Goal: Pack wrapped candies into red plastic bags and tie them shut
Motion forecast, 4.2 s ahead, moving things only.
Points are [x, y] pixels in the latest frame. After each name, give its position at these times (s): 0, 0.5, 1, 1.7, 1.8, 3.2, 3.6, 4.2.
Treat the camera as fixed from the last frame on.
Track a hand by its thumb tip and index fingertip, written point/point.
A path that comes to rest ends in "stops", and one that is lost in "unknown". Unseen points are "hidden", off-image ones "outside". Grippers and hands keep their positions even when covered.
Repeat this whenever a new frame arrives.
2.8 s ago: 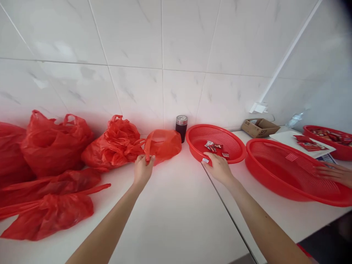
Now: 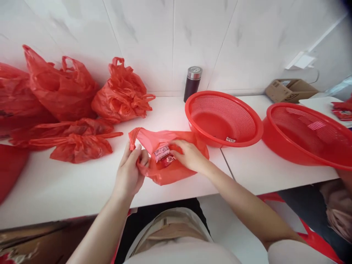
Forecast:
red plastic bag: [171, 158] [169, 182] [169, 179] [153, 183] [152, 184] hidden [175, 171] [165, 170]
handful of pink and dark red wrapped candies: [164, 155] [162, 172] [159, 170] [157, 165] [160, 168] stops
handful of red and white wrapped candies: [230, 139] [230, 139] [230, 139] [230, 139] [230, 139] [218, 130] [201, 123] [192, 121]
left hand: [143, 146]/[141, 151] [141, 143]/[138, 145] [133, 154]/[127, 162] [121, 165]/[119, 176] [118, 165]/[117, 174] unknown
right hand: [172, 154]/[167, 145] [187, 233]/[178, 241] unknown

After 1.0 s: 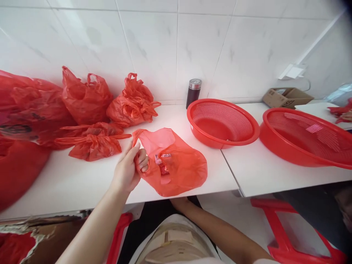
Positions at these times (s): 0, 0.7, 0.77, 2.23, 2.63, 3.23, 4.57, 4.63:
red plastic bag: [173, 163] [163, 162] [162, 163] hidden [177, 164] [172, 161] [153, 145] [149, 151]
handful of red and white wrapped candies: [228, 138] [228, 138] [228, 138] [218, 132] [202, 125] [192, 118] hidden hidden
left hand: [144, 144]/[139, 150] [135, 150]/[133, 158] [133, 150]/[131, 157] unknown

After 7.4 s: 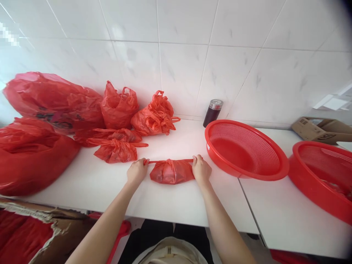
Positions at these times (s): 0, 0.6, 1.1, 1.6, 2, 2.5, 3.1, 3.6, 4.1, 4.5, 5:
red plastic bag: [172, 172] [153, 170] [116, 167] stops
red plastic colander basket: [246, 150] [246, 150] [246, 150] [250, 135] [255, 131] [255, 131] [255, 130] [317, 160] [339, 168] stops
red plastic colander basket: [325, 177] [325, 177] [325, 177] [325, 177] outside [298, 217] [234, 186] [234, 186] [236, 158] [243, 138] [243, 138]
left hand: [147, 160]/[147, 164] [149, 164]/[147, 167] [149, 131]/[140, 113] [155, 125]/[154, 120] [158, 130]/[159, 127] [159, 130]/[160, 127] [155, 133]/[156, 131] [152, 126]/[152, 122] [150, 128]/[150, 123] [153, 132]/[156, 128] [150, 128]/[150, 123]
right hand: [195, 158]/[196, 161] [198, 158]/[197, 158] [209, 171]/[210, 163] [251, 155]/[254, 153] [302, 171]/[324, 167] [244, 219]/[234, 210] [272, 149]/[264, 142] [289, 175]/[296, 164] [234, 188]/[231, 180] [171, 136]/[172, 128] [208, 88]/[205, 92]

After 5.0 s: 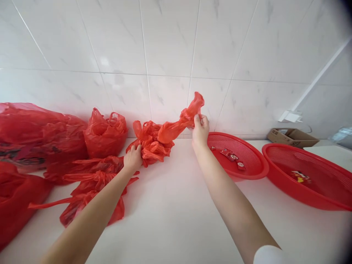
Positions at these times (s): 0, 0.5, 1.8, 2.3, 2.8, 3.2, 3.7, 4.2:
red plastic bag: [180, 122] [189, 164] [200, 217] [195, 193] [199, 204] [189, 212] [191, 213] [201, 209]
red plastic colander basket: [235, 155] [235, 155] [235, 155] [235, 154] [239, 172] stops
red and yellow candy packet: [213, 157] [213, 157] [213, 157] [213, 157] [209, 165] [205, 194] [204, 214] [204, 214]
handful of small red wrapped candies: [229, 155] [229, 155] [229, 155] [229, 155] [229, 155] [229, 155] [238, 171] [227, 161]
left hand: [142, 153]/[142, 147] [167, 164]/[162, 144] [168, 200]/[171, 191] [172, 205]/[184, 191] [163, 220]/[175, 192] [175, 216]/[177, 182] [176, 222]/[168, 182] [193, 213]/[181, 179]
right hand: [197, 114]/[194, 117] [199, 150]/[197, 151] [243, 195]/[255, 213] [234, 176]/[229, 172] [211, 173]/[206, 164] [209, 206]/[194, 189] [228, 170]/[223, 152] [231, 168]/[224, 160]

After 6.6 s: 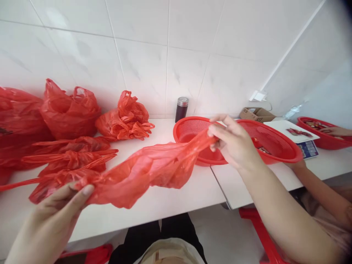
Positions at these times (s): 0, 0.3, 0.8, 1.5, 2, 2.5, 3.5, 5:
red plastic bag: [151, 170] [158, 170] [156, 166] [143, 179] [140, 174] [151, 180] [156, 191] [157, 185]
left hand: [95, 187]/[91, 186] [98, 156]/[105, 152] [147, 145]/[146, 111] [155, 140]/[155, 155] [111, 141]/[106, 156] [154, 147]/[149, 163] [141, 171]/[148, 174] [134, 175]/[136, 176]
right hand: [203, 135]/[204, 131] [191, 120]/[194, 116] [171, 129]/[174, 124] [163, 136]/[160, 131] [163, 177]/[162, 169] [167, 164]/[163, 148] [162, 166]/[164, 174] [173, 164]/[174, 167]

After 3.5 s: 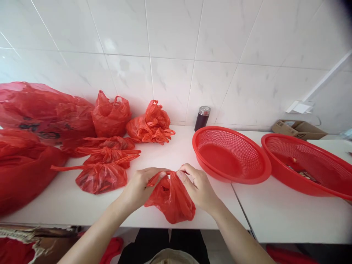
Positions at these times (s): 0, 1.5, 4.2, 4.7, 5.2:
red plastic bag: [171, 197] [170, 190] [77, 181] stops
red plastic colander basket: [309, 165] [309, 165] hidden [221, 175] [224, 149]
red plastic colander basket: [231, 155] [231, 155] [237, 148] [289, 152] [289, 152]
left hand: [162, 174]/[167, 178] [152, 176]/[153, 177] [216, 146]/[220, 147] [166, 140]/[165, 137] [153, 128]/[153, 126]
right hand: [181, 172]/[182, 181] [190, 172]/[190, 175] unknown

